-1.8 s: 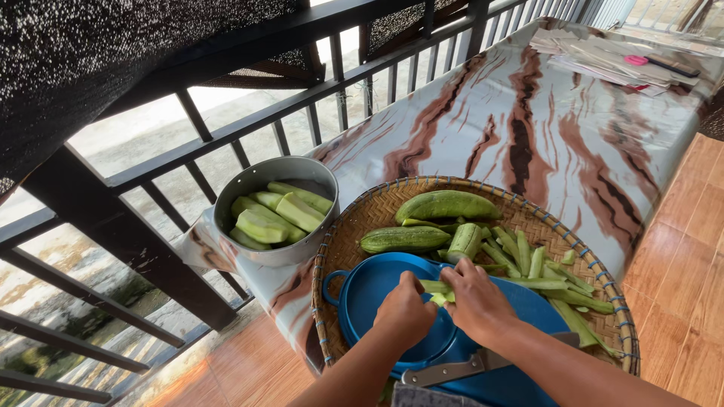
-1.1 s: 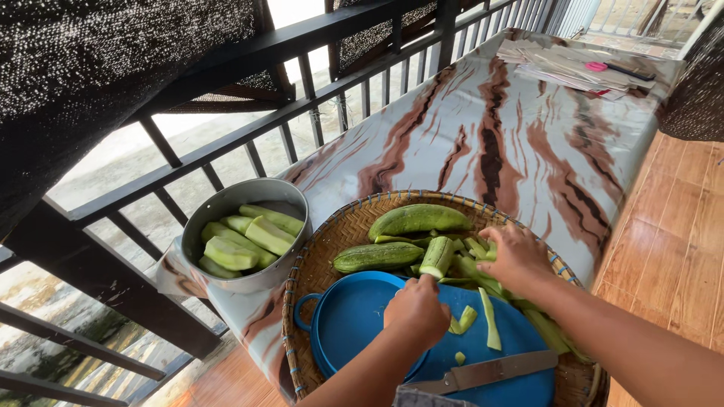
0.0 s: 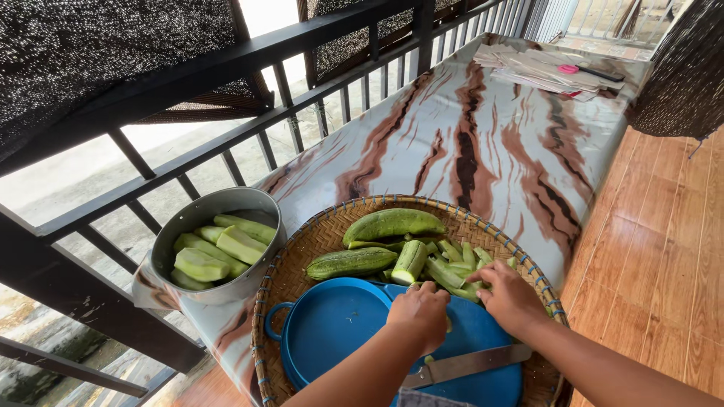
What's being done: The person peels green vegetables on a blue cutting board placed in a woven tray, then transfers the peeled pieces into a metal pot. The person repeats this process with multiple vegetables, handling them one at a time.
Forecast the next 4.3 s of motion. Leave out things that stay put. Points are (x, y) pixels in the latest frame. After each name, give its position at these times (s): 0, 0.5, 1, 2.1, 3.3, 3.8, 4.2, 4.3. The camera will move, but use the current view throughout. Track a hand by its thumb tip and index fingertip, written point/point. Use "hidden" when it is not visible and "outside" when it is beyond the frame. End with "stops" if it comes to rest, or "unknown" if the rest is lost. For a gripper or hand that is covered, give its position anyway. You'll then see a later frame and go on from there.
kitchen knife: (462, 365) (462, 365) (447, 373) (360, 284) (473, 339) (474, 346) (461, 359) (461, 359)
short cut piece of green gourd: (409, 261) (409, 261) (409, 261) (414, 254) (480, 342) (482, 351) stops
handful of green peel strips: (480, 285) (483, 304) (483, 304) hidden hidden hidden hidden hidden
left hand: (439, 328)/(444, 307) (437, 302)/(435, 294) (425, 394)/(413, 360) (356, 316)/(351, 318) (459, 378)/(443, 378) (456, 402)/(443, 395) stops
right hand: (477, 294)/(470, 280) (478, 338)/(468, 326) (469, 307)/(465, 287) (401, 250)/(427, 235) (461, 360)/(484, 317) (467, 367)/(490, 331) stops

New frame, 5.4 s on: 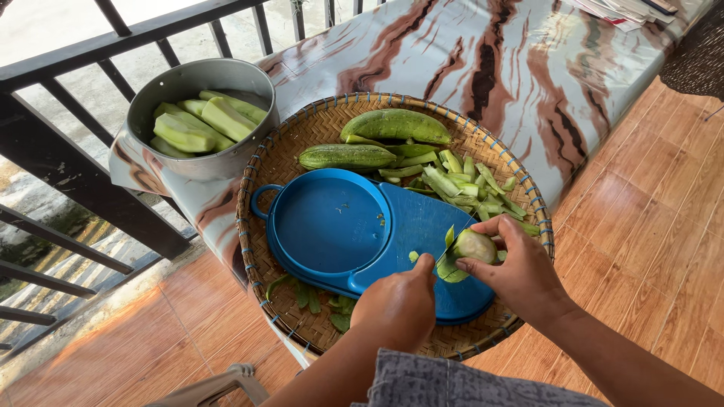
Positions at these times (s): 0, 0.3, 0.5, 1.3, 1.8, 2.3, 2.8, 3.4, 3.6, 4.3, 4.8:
kitchen knife: (446, 251) (440, 257) (440, 261) (461, 249) (476, 231) (451, 247) (437, 256) (457, 240) (448, 253) (424, 268) (461, 254)
left hand: (432, 279)/(426, 277) (422, 297)/(415, 294) (421, 297)/(416, 291) (443, 277)/(427, 278) (443, 279)/(428, 278) (434, 281)/(422, 282) (418, 286)/(406, 296) (441, 272)/(433, 278) (428, 287)/(418, 296) (398, 302)/(383, 309) (444, 284)/(429, 279)
right hand: (459, 262)/(477, 232) (458, 263)/(476, 233) (460, 265)/(477, 231) (468, 260)/(485, 223) (467, 255)/(487, 228) (466, 254)/(485, 229) (466, 256)/(482, 227) (467, 259)/(479, 229) (468, 258)/(481, 229) (477, 259)/(475, 224) (466, 254)/(492, 222)

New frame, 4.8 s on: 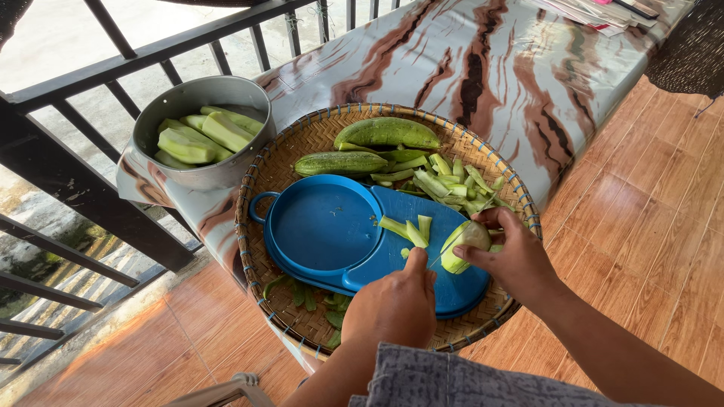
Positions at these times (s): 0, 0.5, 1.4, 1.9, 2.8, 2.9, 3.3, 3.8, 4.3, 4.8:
kitchen knife: (446, 248) (455, 230) (439, 247) (428, 263) (452, 244) (455, 242) (452, 242) (443, 252) (437, 259) (423, 264)
left hand: (430, 277)/(417, 274) (438, 262)/(425, 267) (424, 270)/(416, 262) (408, 297)/(399, 294) (433, 279)/(418, 279) (431, 282)/(416, 283) (438, 270)/(426, 275) (431, 275)/(421, 274) (424, 282)/(415, 272) (396, 297)/(380, 305)
right hand: (454, 250)/(478, 219) (456, 250)/(474, 225) (459, 253)/(473, 228) (461, 257)/(468, 228) (455, 255)/(477, 230) (456, 254)/(476, 229) (454, 257)/(475, 236) (454, 258)/(472, 235) (455, 258)/(473, 237) (467, 263)/(463, 234)

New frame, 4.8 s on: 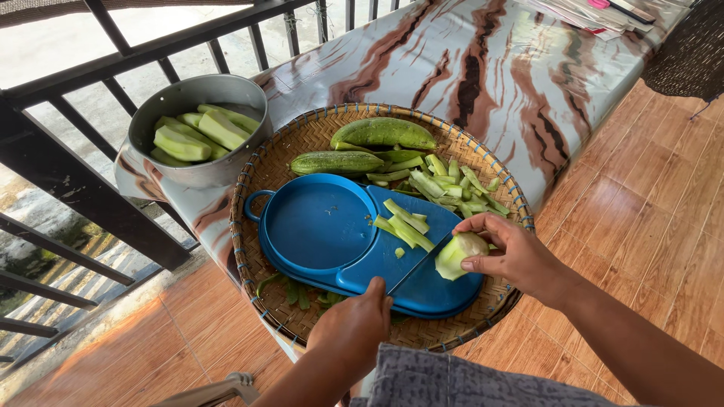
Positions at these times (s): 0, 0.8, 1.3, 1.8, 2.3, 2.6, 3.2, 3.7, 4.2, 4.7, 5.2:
kitchen knife: (417, 266) (447, 247) (444, 253) (437, 261) (424, 274) (416, 265) (445, 264) (443, 267) (438, 273) (433, 274) (417, 279)
left hand: (390, 299)/(375, 307) (434, 274)/(420, 274) (433, 272)/(421, 275) (426, 282)/(415, 279) (403, 303)/(392, 302) (389, 295)/(375, 298) (431, 290)/(416, 301) (433, 290)/(420, 281) (426, 302)/(411, 308) (418, 305)/(404, 305) (394, 316)/(379, 325)
right hand: (462, 265)/(458, 237) (456, 261)/(473, 240) (455, 262)/(471, 239) (454, 263)/(471, 240) (456, 264)/(470, 241) (467, 274)/(462, 239) (457, 264)/(478, 238) stops

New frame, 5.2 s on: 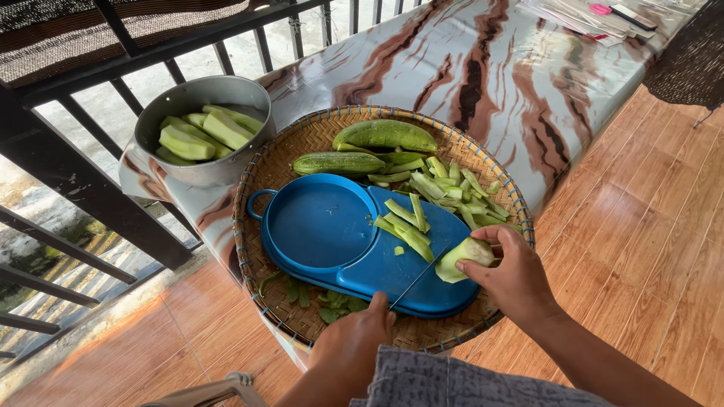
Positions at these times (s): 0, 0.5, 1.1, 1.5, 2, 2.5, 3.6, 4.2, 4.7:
kitchen knife: (416, 279) (432, 275) (434, 271) (427, 269) (435, 253) (435, 252) (398, 257) (458, 238) (456, 240)
left hand: (393, 315)/(378, 325) (418, 304)/(407, 312) (421, 302)/(412, 310) (405, 302)/(395, 302) (419, 292)/(413, 306) (423, 297)/(414, 303) (376, 295)/(366, 300) (438, 277)/(424, 285) (442, 275)/(426, 280)
right hand: (458, 263)/(476, 238) (456, 264)/(468, 238) (456, 267)/(469, 241) (465, 263)/(479, 235) (449, 268)/(464, 237) (451, 263)/(466, 237) (455, 269)/(449, 231) (453, 256)/(473, 236) (450, 263)/(472, 243)

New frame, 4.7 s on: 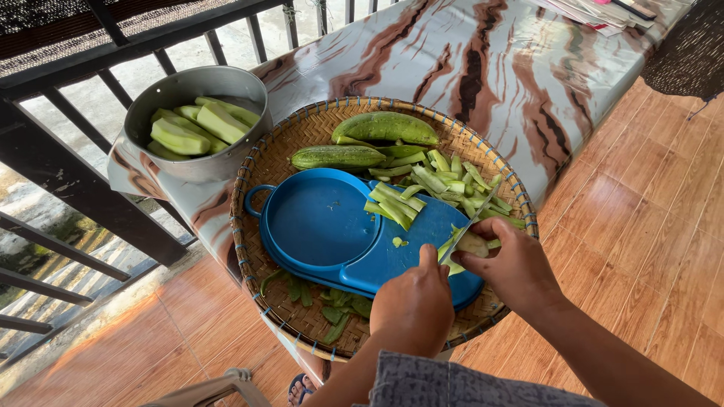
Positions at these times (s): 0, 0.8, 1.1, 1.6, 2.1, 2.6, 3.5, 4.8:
kitchen knife: (463, 234) (443, 252) (439, 257) (421, 261) (449, 250) (450, 242) (429, 261) (428, 245)
left hand: (448, 270)/(431, 275) (426, 285)/(412, 288) (423, 287)/(410, 287) (396, 292)/(381, 300) (439, 274)/(419, 287) (439, 267)/(422, 266) (417, 283)/(400, 288) (398, 269)/(382, 280)
right hand: (455, 257)/(477, 237) (457, 259)/(477, 237) (458, 261)/(477, 239) (459, 259)/(467, 229) (462, 251)/(476, 228) (458, 259)/(473, 237) (460, 261)/(471, 241) (473, 275)/(476, 253)

